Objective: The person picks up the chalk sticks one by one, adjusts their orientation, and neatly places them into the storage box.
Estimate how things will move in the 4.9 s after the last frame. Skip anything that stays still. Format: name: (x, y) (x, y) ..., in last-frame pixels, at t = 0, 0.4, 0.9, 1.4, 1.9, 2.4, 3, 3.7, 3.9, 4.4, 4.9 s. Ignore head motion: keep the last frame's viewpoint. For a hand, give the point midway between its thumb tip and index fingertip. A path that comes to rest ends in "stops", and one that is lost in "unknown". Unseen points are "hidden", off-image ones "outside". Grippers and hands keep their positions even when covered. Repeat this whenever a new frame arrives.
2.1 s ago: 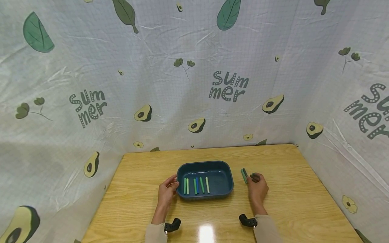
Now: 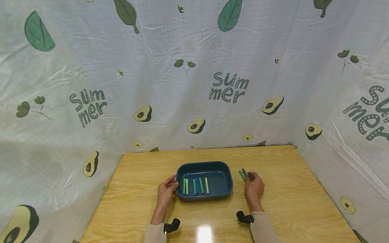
dark green chalk stick: (245, 173) (247, 171) (248, 171) (246, 172) (247, 171) (242, 172) (230, 171) (217, 174) (214, 176) (211, 181) (212, 182)
right hand: (246, 175) (247, 173) (247, 172) (247, 171) (247, 167) (241, 167) (229, 167) (215, 170) (212, 172) (208, 177) (210, 179)

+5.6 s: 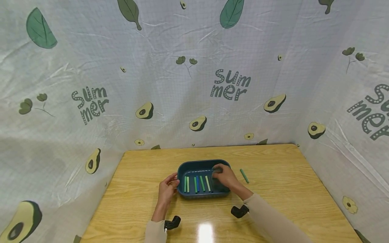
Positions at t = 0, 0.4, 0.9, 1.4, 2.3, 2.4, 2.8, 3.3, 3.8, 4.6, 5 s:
right hand: (210, 172) (217, 167) (231, 163) (241, 163) (249, 171) (248, 173) stops

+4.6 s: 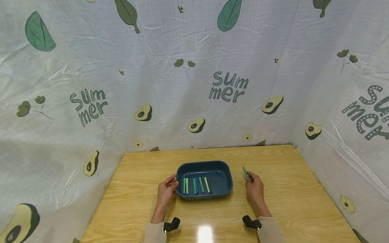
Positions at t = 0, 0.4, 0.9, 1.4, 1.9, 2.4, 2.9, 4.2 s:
light green chalk stick: (245, 173) (246, 173) (248, 175) (243, 173) (235, 168) (221, 168) (211, 171) (194, 183)
right hand: (245, 174) (245, 175) (246, 173) (242, 169) (233, 163) (220, 163) (210, 166) (192, 179)

